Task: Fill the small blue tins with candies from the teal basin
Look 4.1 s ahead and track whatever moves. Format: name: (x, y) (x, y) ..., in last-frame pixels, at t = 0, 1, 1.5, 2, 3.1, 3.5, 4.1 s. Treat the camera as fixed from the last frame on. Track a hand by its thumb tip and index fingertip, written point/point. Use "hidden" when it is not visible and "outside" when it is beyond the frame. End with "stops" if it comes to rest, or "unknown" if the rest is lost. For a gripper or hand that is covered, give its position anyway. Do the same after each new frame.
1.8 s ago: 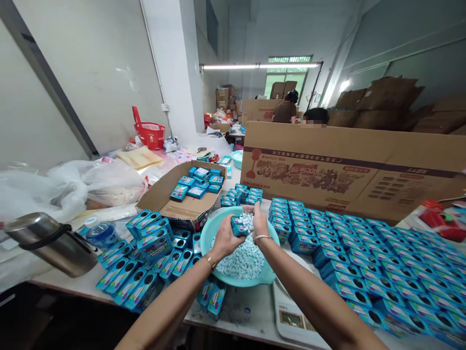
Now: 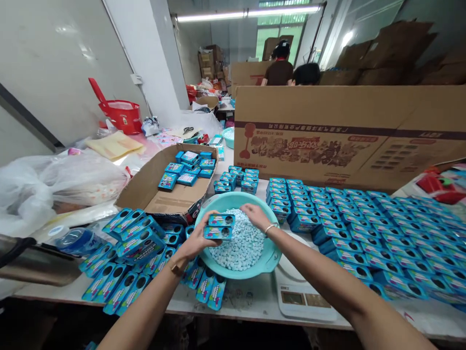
pair of small blue tins: (219, 227) (222, 229) (227, 224) (230, 219) (233, 225) (229, 229) (186, 250)
right hand: (236, 206)/(235, 210) (263, 200)/(262, 205) (252, 195)/(250, 197) (250, 193)/(242, 197) (229, 213)/(226, 209) (254, 209)/(245, 209) (245, 237)/(236, 225)

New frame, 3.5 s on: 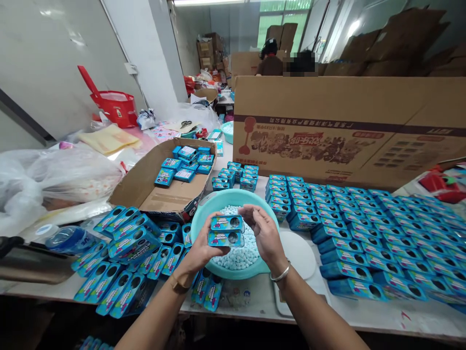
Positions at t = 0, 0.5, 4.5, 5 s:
pair of small blue tins: (226, 231) (193, 249) (162, 237) (162, 237)
small blue tin: hidden hidden (235, 282) (251, 292)
left hand: (230, 251)/(223, 215) (202, 263)/(174, 237) (241, 256)/(259, 247) (252, 265)/(271, 277)
right hand: (254, 210)/(244, 209) (244, 239)/(234, 226) (305, 335)/(387, 342) (302, 327)/(349, 344)

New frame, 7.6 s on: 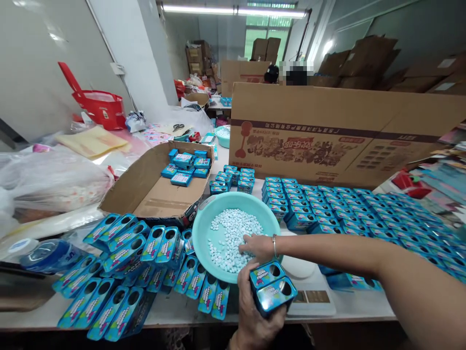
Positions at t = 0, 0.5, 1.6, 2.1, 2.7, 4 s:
small blue tin: (267, 276) (228, 233) (234, 223) (223, 227) (219, 226) (235, 220)
small blue tin: (275, 296) (234, 244) (234, 232) (227, 235) (225, 235) (238, 230)
left hand: (282, 301)/(256, 266) (238, 249)/(220, 226) (237, 237)/(231, 215) (229, 240)/(218, 220) (229, 236)/(215, 219) (241, 233)/(231, 214)
right hand: (249, 267)/(240, 254) (239, 220)/(241, 222) (238, 204)/(231, 210) (223, 221)/(220, 217) (230, 272)/(224, 255) (254, 194)/(234, 205)

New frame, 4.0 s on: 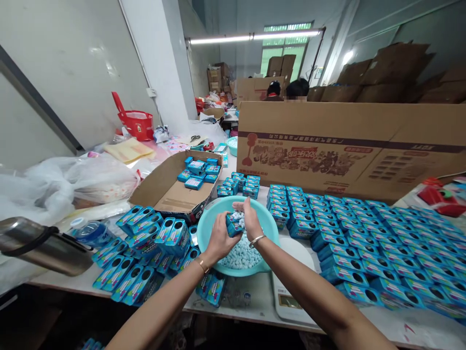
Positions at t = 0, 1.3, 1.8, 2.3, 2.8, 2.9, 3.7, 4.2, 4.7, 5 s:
small blue tin: (234, 219) (225, 227) (221, 225) (228, 219) (233, 219) (232, 217) (228, 217) (223, 215) (231, 217) (232, 219)
small blue tin: (236, 227) (225, 242) (220, 240) (230, 228) (235, 228) (234, 227) (226, 229) (219, 228) (232, 227) (234, 229)
left hand: (238, 231)/(231, 213) (231, 247)/(221, 221) (221, 245)/(213, 217) (232, 235)/(224, 214) (237, 234)/(230, 213) (238, 235)/(231, 213) (228, 237)/(226, 211) (222, 237)/(218, 209) (237, 236)/(229, 214) (239, 237)/(231, 214)
right hand: (250, 195)/(233, 205) (237, 238)/(237, 228) (231, 245)/(234, 239) (246, 204)/(247, 207) (244, 200)/(238, 204) (243, 200)/(237, 203) (226, 260)/(221, 248) (233, 244)/(235, 245) (253, 203)/(250, 205) (248, 202)/(248, 201)

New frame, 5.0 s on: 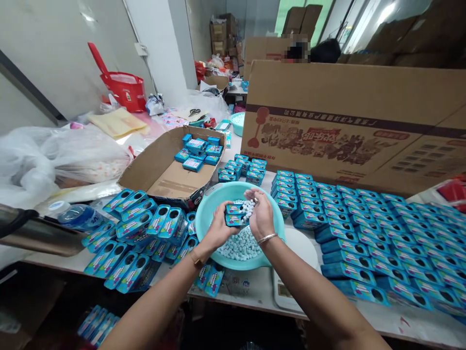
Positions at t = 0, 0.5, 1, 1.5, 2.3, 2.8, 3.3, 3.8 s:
small blue tin: (235, 209) (235, 207) (238, 219) (228, 223) (150, 276) (50, 251) (84, 232) (84, 232)
small blue tin: (237, 221) (234, 218) (235, 235) (225, 240) (161, 296) (70, 257) (102, 236) (102, 236)
left hand: (241, 230)/(234, 204) (240, 230)/(232, 202) (238, 244)/(235, 210) (224, 253)/(224, 214) (168, 299)/(133, 274) (87, 251)/(34, 255) (108, 246)/(47, 242) (126, 160)/(109, 151)
right hand: (255, 192)/(254, 191) (255, 190)/(243, 193) (272, 197)/(256, 195) (245, 223)/(241, 225) (197, 293)/(193, 242) (199, 280)/(192, 259) (234, 260)/(229, 246) (221, 180)/(228, 174)

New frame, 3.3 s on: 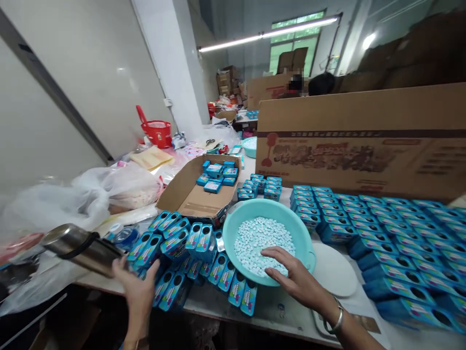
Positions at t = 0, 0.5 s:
left hand: (157, 260)/(114, 256) (170, 186)/(156, 181)
right hand: (267, 270)/(260, 258) (243, 197)/(248, 192)

